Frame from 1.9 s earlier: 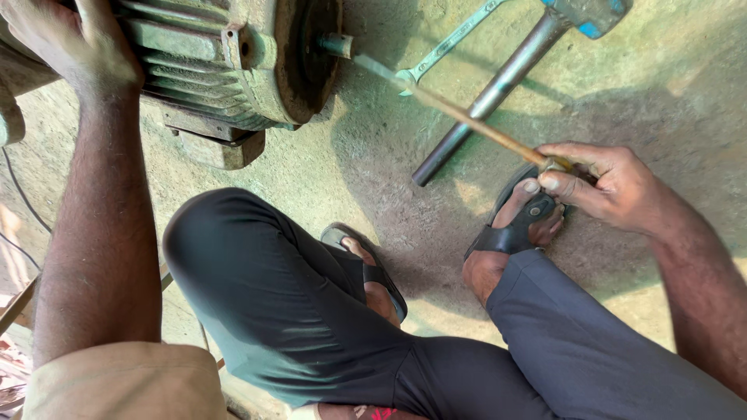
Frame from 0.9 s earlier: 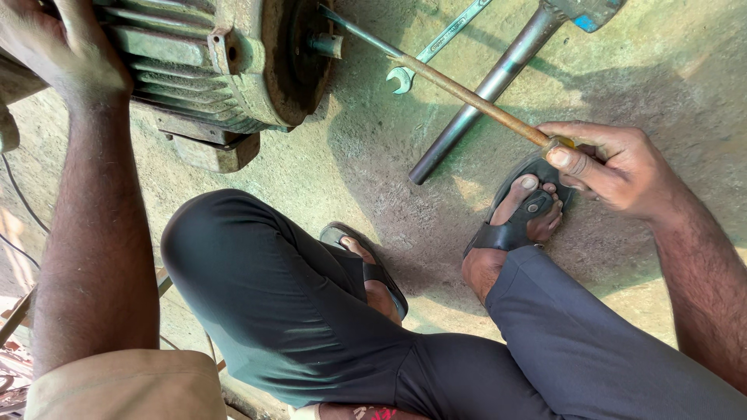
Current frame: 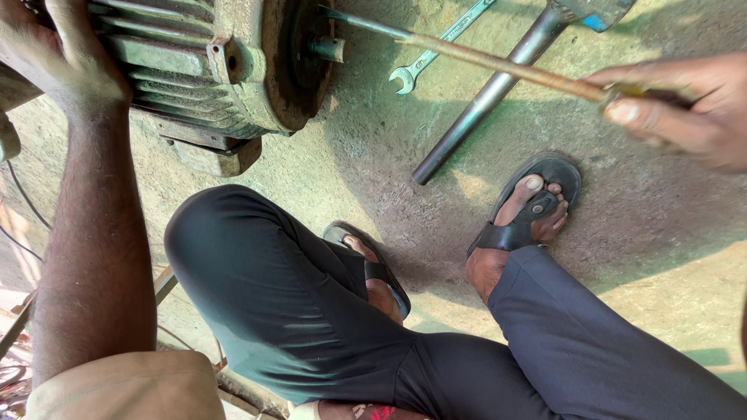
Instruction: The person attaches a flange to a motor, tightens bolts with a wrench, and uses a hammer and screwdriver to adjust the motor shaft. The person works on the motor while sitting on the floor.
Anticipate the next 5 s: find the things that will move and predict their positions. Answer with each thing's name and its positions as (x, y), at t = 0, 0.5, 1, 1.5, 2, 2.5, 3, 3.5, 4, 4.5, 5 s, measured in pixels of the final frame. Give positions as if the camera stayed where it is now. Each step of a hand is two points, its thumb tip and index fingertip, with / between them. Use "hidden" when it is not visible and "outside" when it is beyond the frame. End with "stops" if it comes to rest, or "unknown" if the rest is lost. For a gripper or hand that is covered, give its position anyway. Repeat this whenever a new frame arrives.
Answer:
long screwdriver with amber handle: (514, 69) (514, 50) (505, 73) (507, 55) (515, 72) (514, 62) (519, 44) (524, 49) (498, 104) (501, 103) (509, 106)
finned electric motor with pump flange: (149, 51) (158, 55) (163, 52) (145, 49) (169, 49) (162, 43) (126, 15) stops
left hand: outside outside outside outside outside outside (154, 13)/outside (494, 75)/(486, 52) (449, 76)/(454, 80) (450, 76)/(456, 79) (446, 73)/(451, 75)
right hand: (617, 109)/(592, 85) (624, 73)/(595, 61) (609, 120)/(596, 88) (612, 96)/(596, 61) (634, 76)/(603, 96) (609, 87)/(617, 87) (608, 86)/(626, 56) (610, 101)/(603, 85) (569, 148)/(572, 117) (569, 147)/(574, 114) (569, 140)/(570, 111)

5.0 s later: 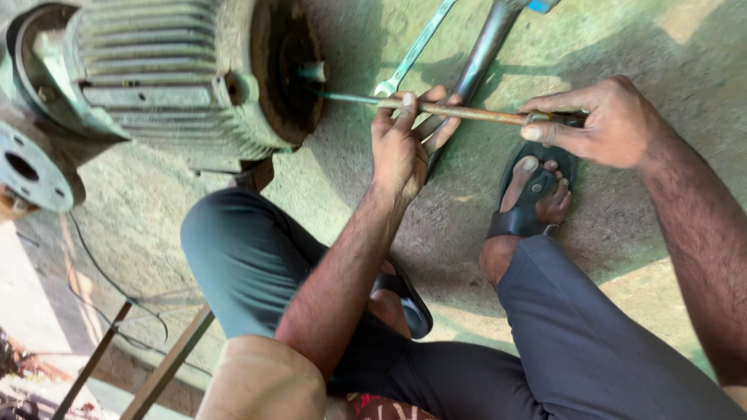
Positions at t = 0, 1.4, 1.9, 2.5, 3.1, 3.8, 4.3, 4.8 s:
long screwdriver with amber handle: (469, 113) (456, 99) (455, 94) (458, 99) (463, 102) (463, 101) (462, 97) (458, 95)
left hand: (407, 94)/(413, 96) (400, 81)/(406, 83) (408, 80)/(411, 80) (419, 80)/(419, 82) (419, 86)/(418, 87) (418, 86)/(418, 86) (412, 81)/(416, 83) (412, 78)/(409, 77)
right hand: (532, 135)/(530, 110) (520, 125)/(511, 93) (532, 116)/(549, 96) (520, 127)/(542, 96) (527, 130)/(536, 103) (529, 133)/(536, 102) (522, 118)/(539, 94) (522, 123)/(543, 92)

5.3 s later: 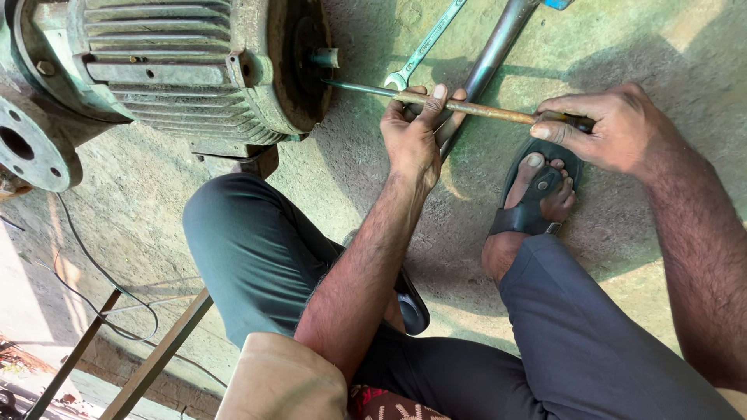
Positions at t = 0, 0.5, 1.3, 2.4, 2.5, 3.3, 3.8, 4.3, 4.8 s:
long screwdriver with amber handle: (472, 108) (476, 107) (482, 108) (480, 108) (483, 102) (480, 107) (478, 109) (476, 102) (486, 84)
left hand: (436, 89)/(425, 90) (436, 88)/(425, 91) (423, 89)/(416, 84) (411, 84)/(406, 77) (410, 83)/(406, 76) (409, 82)/(405, 78) (411, 89)/(416, 83) (397, 79)/(403, 71) (394, 74)/(400, 66)
right hand: (539, 138)/(542, 113) (553, 118)/(558, 121) (540, 135)/(557, 100) (560, 108)/(567, 110) (551, 116)/(564, 104) (546, 128)/(560, 112) (566, 153)/(571, 118) (555, 140)/(558, 105) (561, 113)/(576, 78)

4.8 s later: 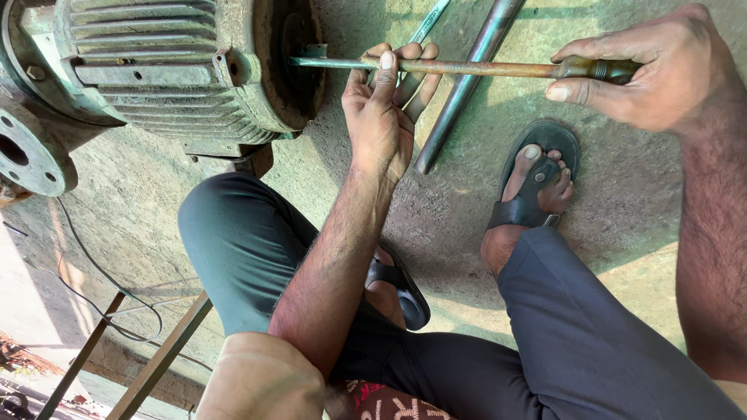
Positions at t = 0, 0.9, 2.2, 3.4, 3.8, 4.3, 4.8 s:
long screwdriver with amber handle: (479, 69) (501, 52) (532, 34) (509, 65) (515, 64) (514, 55) (512, 56)
metal-handled hammer with blue-marked head: (484, 47) (484, 47) (588, 93) (729, 200) (729, 178) (734, 178) (734, 182)
left hand: (384, 60)/(390, 51) (489, 66)/(471, 35) (568, 35)/outside (571, 71)/(567, 35) (562, 69)/(582, 31) (560, 61)/(571, 26) (559, 58)/(574, 20)
right hand: (555, 97)/(569, 61) (587, 74)/(587, 35) (573, 66)/(567, 59) (714, 171)/outside (689, 174)/(723, 163) (692, 178)/(722, 167) (686, 182)/(718, 170)

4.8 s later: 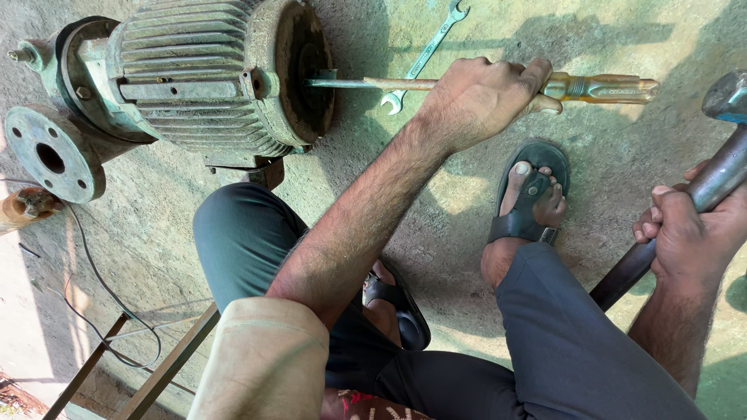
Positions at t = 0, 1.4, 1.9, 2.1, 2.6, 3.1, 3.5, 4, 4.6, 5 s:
long screwdriver with amber handle: (488, 86) (481, 86) (468, 109) (465, 112) (475, 114) (471, 106) (468, 94) (460, 95) (464, 91) (470, 89)
metal-handled hammer with blue-marked head: (703, 195) (668, 164) (610, 154) stops
left hand: (529, 87)/(539, 56) (531, 90)/(526, 64) (530, 120)/(532, 94) (528, 129)/(530, 109) (455, 115)/(464, 96) (450, 108)/(460, 89) (450, 100)/(451, 83) (445, 98)/(450, 80) (447, 99)/(446, 78) (442, 97)/(443, 80)
right hand: (661, 197)/(688, 185) (639, 168)/(661, 160) (635, 132)/(651, 123) (570, 147)/(582, 119) (549, 144)/(560, 114) (557, 128)/(558, 106) (543, 118)/(549, 92) (525, 105)/(547, 70) (528, 104)/(557, 63) (542, 113)/(567, 81)

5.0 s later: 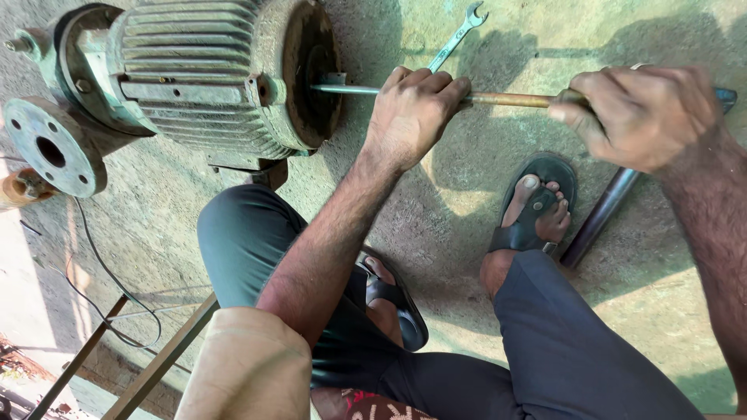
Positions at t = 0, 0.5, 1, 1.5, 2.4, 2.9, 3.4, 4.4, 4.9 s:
long screwdriver with amber handle: (488, 98) (490, 98) (489, 97) (485, 97) (477, 96) (477, 110) (517, 113) (521, 90) (521, 90)
left hand: (459, 104)/(460, 86) (467, 100)/(457, 86) (471, 97)/(466, 76) (469, 99)/(466, 77) (453, 100)/(453, 83) (457, 117)/(459, 83) (204, 54)/(195, 39) (199, 49)/(185, 29) (203, 46)/(192, 25)
right hand: (561, 127)/(589, 95) (576, 117)/(597, 93) (562, 118)/(593, 80) (560, 117)/(582, 78) (546, 123)/(569, 72) (548, 135)/(567, 111) (571, 132)/(581, 90) (335, 82)/(339, 62) (338, 77)/(341, 62)

